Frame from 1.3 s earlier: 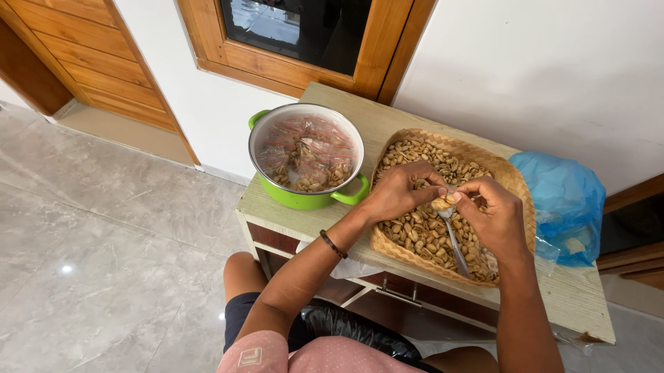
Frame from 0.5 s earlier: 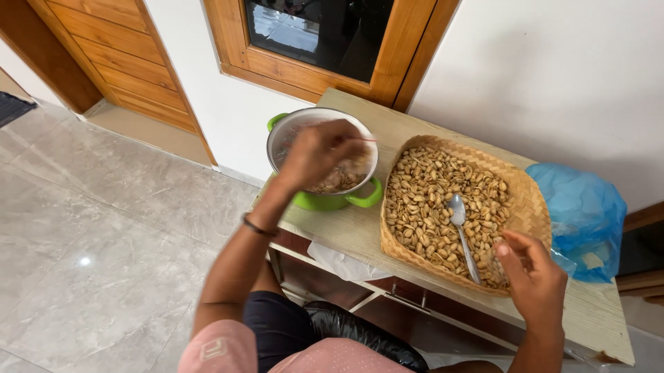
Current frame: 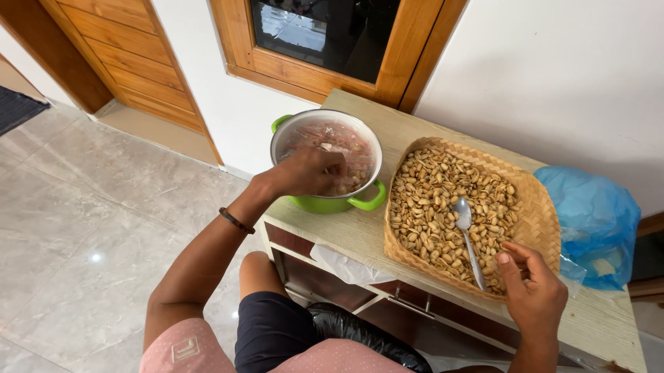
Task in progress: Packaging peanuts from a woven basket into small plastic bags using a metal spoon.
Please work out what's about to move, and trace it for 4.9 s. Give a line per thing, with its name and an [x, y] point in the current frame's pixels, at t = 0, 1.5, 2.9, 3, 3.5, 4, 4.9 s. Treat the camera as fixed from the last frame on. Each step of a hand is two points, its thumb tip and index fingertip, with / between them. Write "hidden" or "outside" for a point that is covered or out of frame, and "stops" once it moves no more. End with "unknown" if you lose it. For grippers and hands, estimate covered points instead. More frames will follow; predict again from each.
small clear plastic bag: [498, 277] [511, 269] [478, 186] [477, 185] [469, 199] [472, 204] [473, 205]
left hand: [333, 178]/[339, 179] [448, 259]/[455, 227] [452, 186]/[453, 193] [453, 185]/[453, 192] [466, 194]/[470, 195] [468, 195]/[472, 199] [468, 198]/[469, 201]
right hand: [503, 257]/[506, 245] [493, 276]/[507, 246] [496, 190]/[507, 163] [511, 187]/[519, 166] [471, 201]/[464, 199] [472, 205]/[466, 201] [476, 203]/[466, 209]

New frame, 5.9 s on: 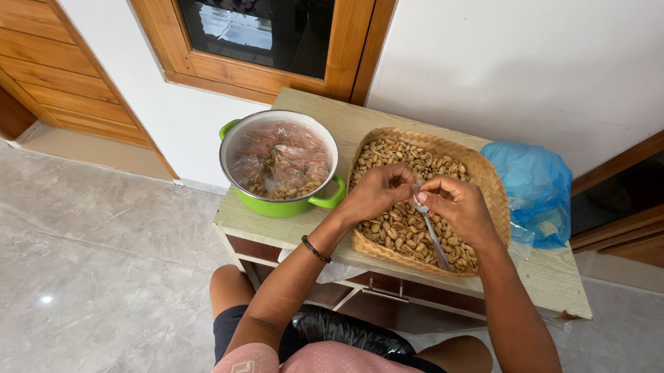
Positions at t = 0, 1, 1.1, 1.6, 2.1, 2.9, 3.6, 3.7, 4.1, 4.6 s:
metal spoon: [431, 229] [431, 229] [431, 229] [431, 229] [431, 229] [431, 229] [426, 220] [429, 226] [460, 211] [491, 243]
small clear plastic bag: [417, 196] [416, 198] [416, 198] [416, 200] [415, 201] [419, 195] [403, 179] stops
left hand: [417, 184]/[414, 188] [415, 189]/[412, 196] [416, 191]/[412, 195] [415, 193]/[414, 196] [413, 194]/[410, 197] [427, 213]/[435, 173] [416, 193]/[416, 156] stops
right hand: [421, 194]/[419, 193] [418, 196]/[414, 198] [417, 198]/[416, 198] [419, 200]/[416, 202] [423, 198]/[421, 198] [436, 187]/[425, 184] [434, 230]/[440, 231] [433, 242]/[446, 249] [483, 213]/[479, 200] [539, 227]/[520, 240]

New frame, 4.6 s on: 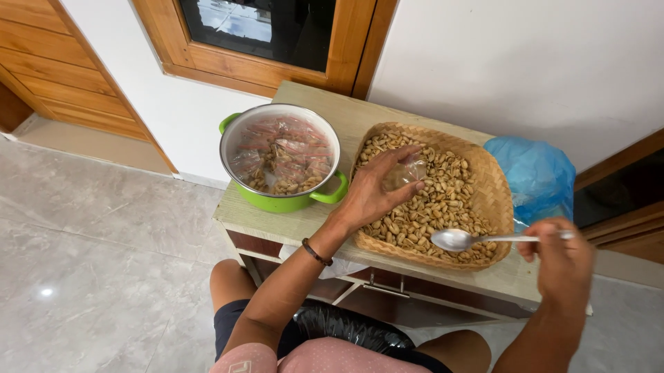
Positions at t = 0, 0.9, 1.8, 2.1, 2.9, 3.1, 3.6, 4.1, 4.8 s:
metal spoon: [498, 238] [502, 210] [494, 168] [502, 180] [496, 231] stops
small clear plastic bag: [406, 172] [411, 181] [414, 188] [413, 188] [412, 186] [416, 185] [416, 194] stops
left hand: [421, 188]/[419, 147] [423, 196]/[424, 153] [423, 207]/[431, 160] [421, 204]/[431, 160] [418, 197]/[428, 160] [421, 197]/[428, 156] [415, 180]/[420, 174] [419, 185]/[423, 178] [419, 186]/[424, 179]
right hand: [546, 223]/[526, 235] [554, 202]/[536, 212] [545, 132]/[529, 155] [563, 159]/[542, 175] [412, 190]/[413, 189] [428, 181]/[427, 185] [433, 183]/[430, 173] [426, 185]/[426, 185] [428, 188]/[428, 189]

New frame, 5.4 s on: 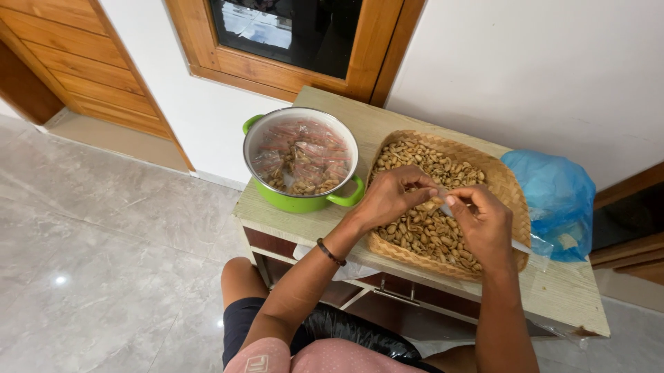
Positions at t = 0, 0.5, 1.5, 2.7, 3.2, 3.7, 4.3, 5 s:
small clear plastic bag: [432, 202] [405, 184] [274, 160] hidden hidden hidden hidden hidden
small clear plastic bag: hidden hidden hidden [541, 250] [467, 201] [446, 173] [441, 197] [436, 200]
left hand: [432, 188]/[439, 183] [402, 166]/[406, 168] [255, 160]/[268, 162] [358, 153]/[365, 148] [462, 212]/[466, 185] [431, 173]/[434, 173] [441, 184]/[446, 183] [437, 190]/[440, 198]
right hand: [449, 195]/[447, 196] [466, 200]/[467, 191] [463, 203]/[466, 191] [535, 255]/[533, 252] [490, 195]/[480, 193] [456, 182]/[458, 164] [452, 192]/[441, 179] [442, 195]/[440, 198]

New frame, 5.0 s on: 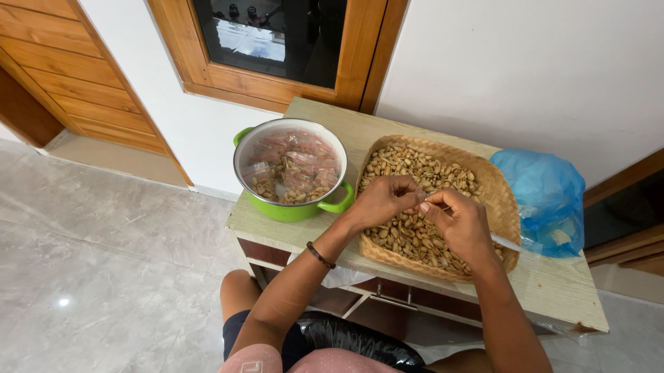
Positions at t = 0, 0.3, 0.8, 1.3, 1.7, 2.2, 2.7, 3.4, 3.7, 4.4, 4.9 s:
left hand: [419, 194]/[423, 202] [418, 193]/[422, 200] [419, 191]/[414, 197] [416, 192]/[419, 198] [416, 191]/[421, 192] [418, 194]/[422, 197] [418, 195]/[421, 198] [417, 192]/[414, 202] [416, 192]/[413, 202] [423, 214]/[431, 182] [420, 219]/[427, 187]
right hand: [426, 199]/[425, 202] [431, 200]/[423, 203] [422, 202]/[414, 199] [424, 200]/[419, 199] [414, 207]/[421, 199] [427, 200]/[419, 198] [427, 200]/[417, 200] [427, 199]/[426, 201] [433, 192]/[422, 193] [435, 197]/[426, 189] [433, 195]/[434, 182]

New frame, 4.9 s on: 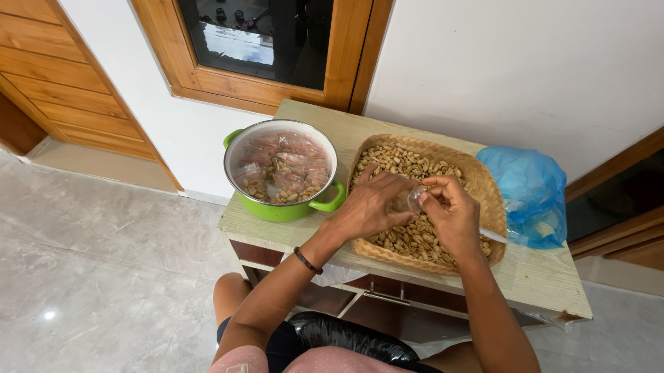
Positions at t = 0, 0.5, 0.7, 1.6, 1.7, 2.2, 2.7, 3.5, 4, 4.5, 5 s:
metal spoon: [485, 232] [485, 232] [485, 232] [477, 200] [497, 194] [471, 216] [462, 210] [463, 176] [479, 173] [445, 201] [486, 180]
small clear plastic bag: [411, 200] [401, 196] [403, 199] [396, 189] [397, 187] [396, 187] [397, 188] [397, 194] [399, 191] stops
left hand: [412, 218]/[417, 186] [412, 212]/[413, 177] [413, 217]/[413, 181] [406, 207]/[405, 165] [407, 206]/[406, 165] [407, 206]/[405, 164] [409, 204]/[404, 161] [409, 212]/[408, 165] [408, 209]/[404, 163] [406, 199]/[399, 157] [405, 205]/[400, 161]
right hand: [424, 194]/[424, 181] [461, 199]/[455, 184] [421, 213]/[416, 194] [494, 212]/[494, 211] [510, 207]/[511, 200] [502, 202]/[487, 210] [509, 199]/[490, 202] [501, 147]/[485, 162] [526, 148]/[507, 163] [473, 181]/[458, 189] [545, 166]/[524, 178]

